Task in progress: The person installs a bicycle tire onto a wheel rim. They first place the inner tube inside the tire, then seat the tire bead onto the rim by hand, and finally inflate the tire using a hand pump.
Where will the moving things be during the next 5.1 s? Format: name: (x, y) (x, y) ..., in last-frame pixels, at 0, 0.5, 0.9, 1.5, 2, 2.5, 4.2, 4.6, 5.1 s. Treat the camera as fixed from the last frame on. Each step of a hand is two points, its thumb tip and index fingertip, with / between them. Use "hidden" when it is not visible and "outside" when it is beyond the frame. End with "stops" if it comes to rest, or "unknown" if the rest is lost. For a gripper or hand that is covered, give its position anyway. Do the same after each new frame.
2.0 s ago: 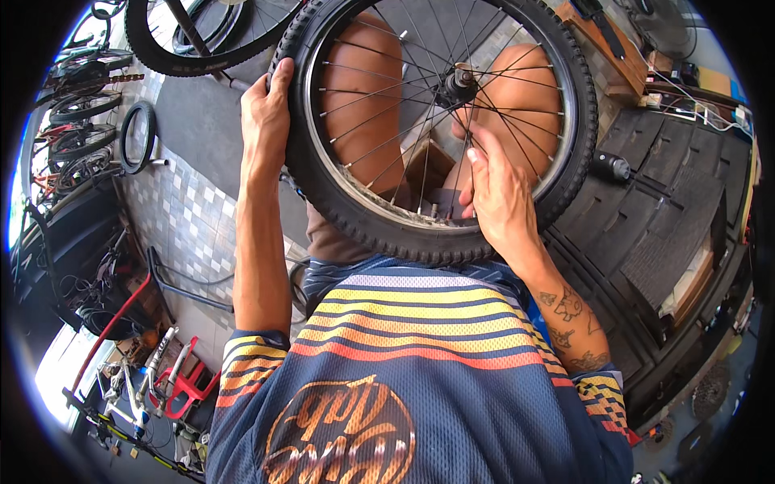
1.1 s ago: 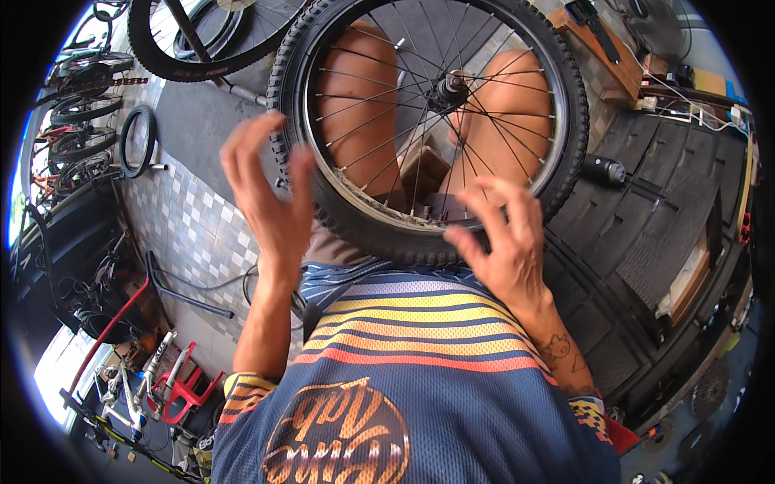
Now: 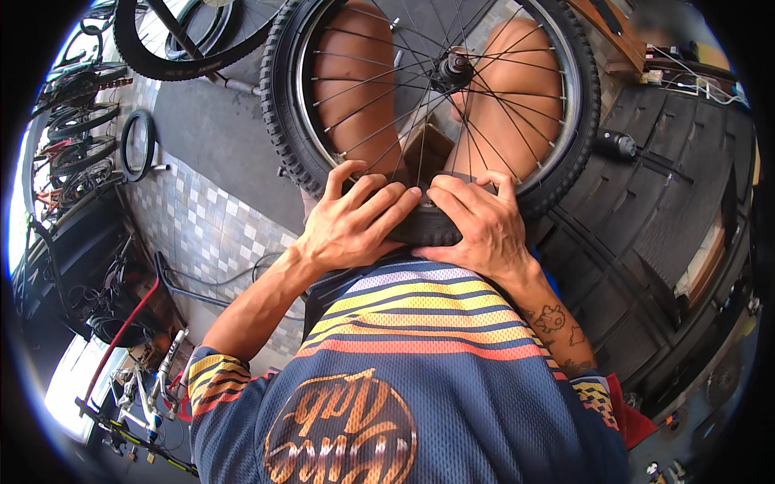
left hand: (395, 245)/(415, 191) (394, 246)/(416, 194) (395, 246)/(417, 199) (395, 244)/(416, 199) (398, 245)/(418, 202) (339, 222)/(345, 223) (419, 244)/(402, 188) (410, 242)/(403, 192) (415, 233)/(408, 174)
right hand: (423, 252)/(433, 192) (442, 224)/(436, 190) (452, 200)/(438, 198) (434, 185)/(426, 177) (442, 192)/(461, 167) (562, 202)/(553, 202) (514, 210)/(526, 197) (515, 206)/(524, 186) (494, 223)/(486, 190)

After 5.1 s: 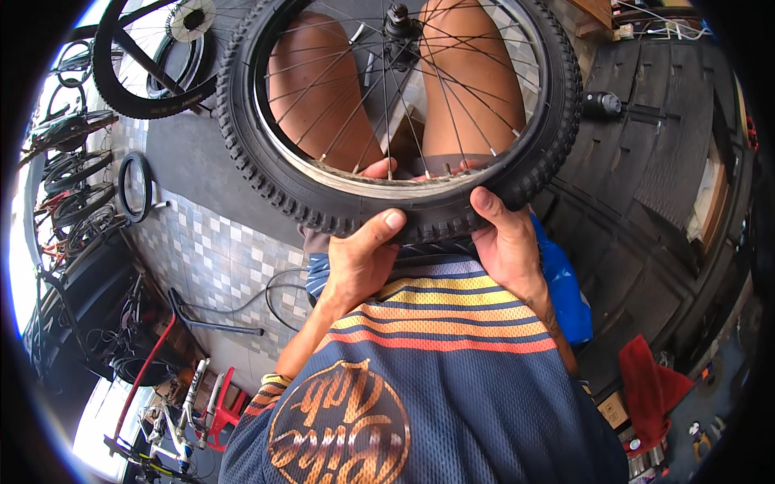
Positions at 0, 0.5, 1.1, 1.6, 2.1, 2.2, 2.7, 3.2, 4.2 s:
bicycle wheel with black knobby tire: (398, 58) (403, 61) (381, 62) (394, 63) (398, 66) (403, 69) (399, 71) (409, 70) (411, 67)
left hand: (399, 215)/(387, 162) (393, 235)/(383, 170) (403, 213)/(392, 164) (406, 211)/(409, 168) (358, 206)/(380, 172) (302, 194)/(332, 166) (283, 158)/(303, 144) (224, 114)/(224, 115) (257, 105)/(261, 109)
right hand: (477, 191)/(467, 163) (472, 222)/(460, 171) (474, 186)/(491, 147) (481, 173)/(482, 152) (492, 185)/(492, 158) (496, 186)/(500, 160) (511, 187)/(513, 159) (512, 176)/(528, 159) (540, 165)/(536, 116)

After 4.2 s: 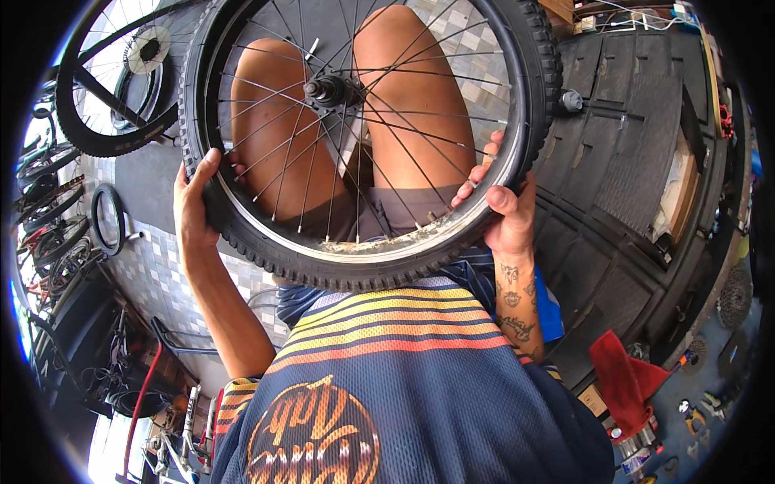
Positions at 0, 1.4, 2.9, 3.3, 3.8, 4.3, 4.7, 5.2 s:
bicycle wheel with black knobby tire: (357, 99) (344, 126) (288, 220) (265, 170) (254, 278) (267, 280) (283, 243) (292, 234)
left hand: (213, 149)/(218, 149) (203, 82)/(203, 73) (135, 94)/(164, 115) unknown
right hand: (489, 191)/(488, 135) (517, 160)/(491, 104) (466, 157)/(444, 77) outside unknown

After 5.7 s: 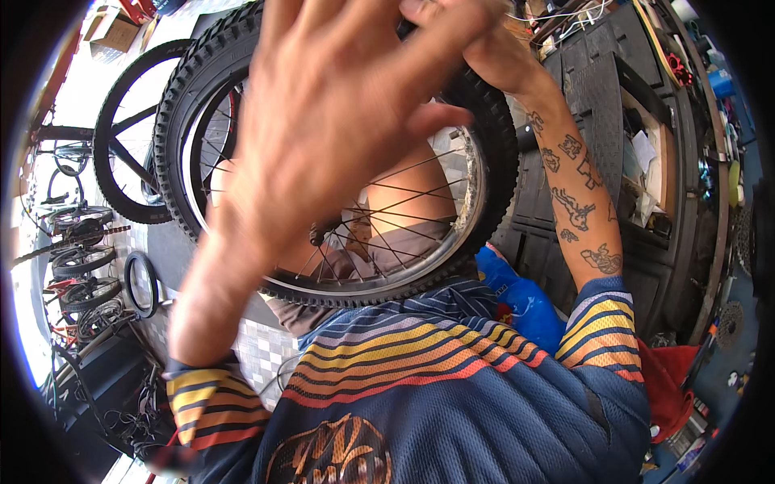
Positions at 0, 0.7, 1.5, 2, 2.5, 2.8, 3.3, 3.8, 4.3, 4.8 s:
bicycle wheel with black knobby tire: (334, 175) (269, 99) (262, 206) (282, 234) (291, 221) (291, 210) (266, 219) (231, 254) (284, 201) (248, 217)
right hand: outside/(374, 1) (462, 28)/outside (366, 130)/(286, 11) (324, 180)/(214, 41) (410, 180)/(342, 64) (379, 151)/(316, 37) (317, 133)/outside (273, 151)/(322, 71) (188, 82)/outside (106, 253)/(125, 90)

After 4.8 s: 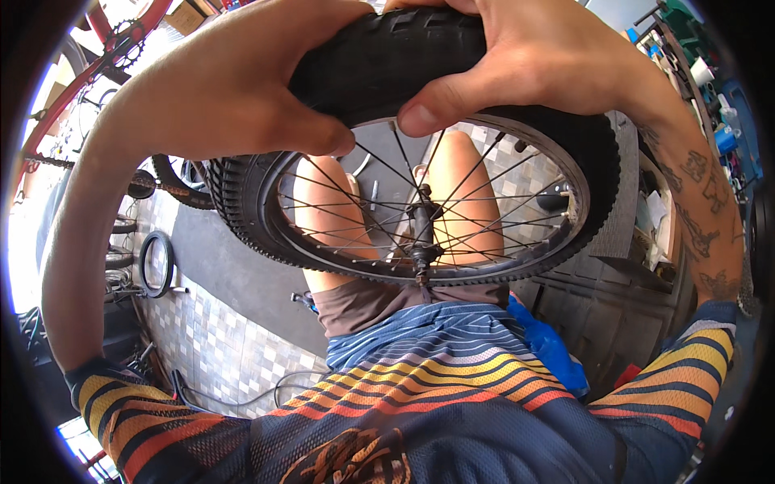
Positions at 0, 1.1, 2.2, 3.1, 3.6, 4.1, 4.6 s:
bicycle wheel with black knobby tire: (419, 194) (428, 189) (434, 185) (428, 177) (430, 177) (444, 175) (445, 167)
left hand: (310, 146)/(337, 19) (411, 117)/(393, 7) (392, 116)/(391, 31) (401, 125)/(386, 31) (371, 102)/(377, 24) (390, 92)/(403, 4) (311, 194)/(313, 182)
right hand: (425, 157)/(371, 67) (479, 116)/(523, 25) (403, 101)/(429, 38) (397, 61)/(424, 65) (468, 121)/(447, 38) (491, 99)/(464, 36) (589, 104)/(580, 89)

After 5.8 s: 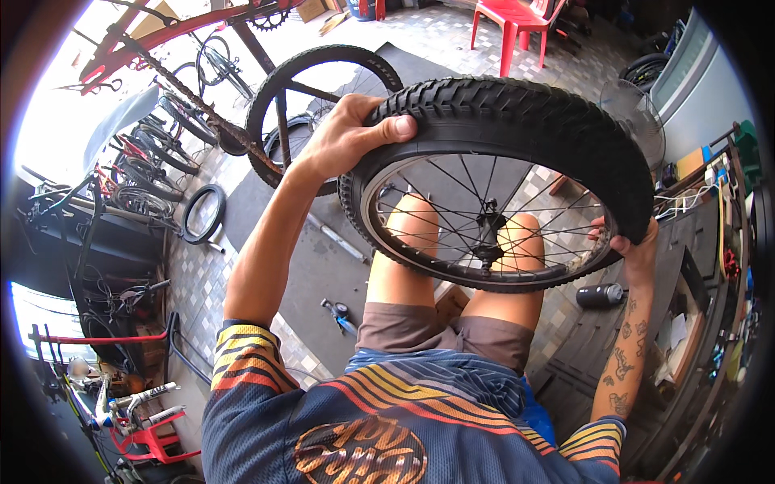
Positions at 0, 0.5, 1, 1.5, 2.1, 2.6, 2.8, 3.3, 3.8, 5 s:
bicycle wheel with black knobby tire: (490, 206) (487, 202) (492, 212) (494, 214) (539, 201) (497, 188) stops
left hand: (416, 121)/(399, 134) (409, 122)/(390, 141) (470, 117)/(424, 118) (531, 162)/(496, 79) (466, 88)/(443, 25) (490, 116)/(479, 34) (510, 123)/(506, 43) (480, 110)/(488, 67) (496, 99)/(534, 54) (504, 99)/(531, 93)
right hand: (616, 238)/(604, 212) (620, 228)/(603, 201) (612, 242)/(606, 209) (607, 238)/(603, 210) (611, 177)/(631, 98) (530, 139)/(546, 50) (529, 139)/(543, 68) (539, 138)/(550, 97) (533, 114)/(543, 54) (536, 112)/(541, 86)

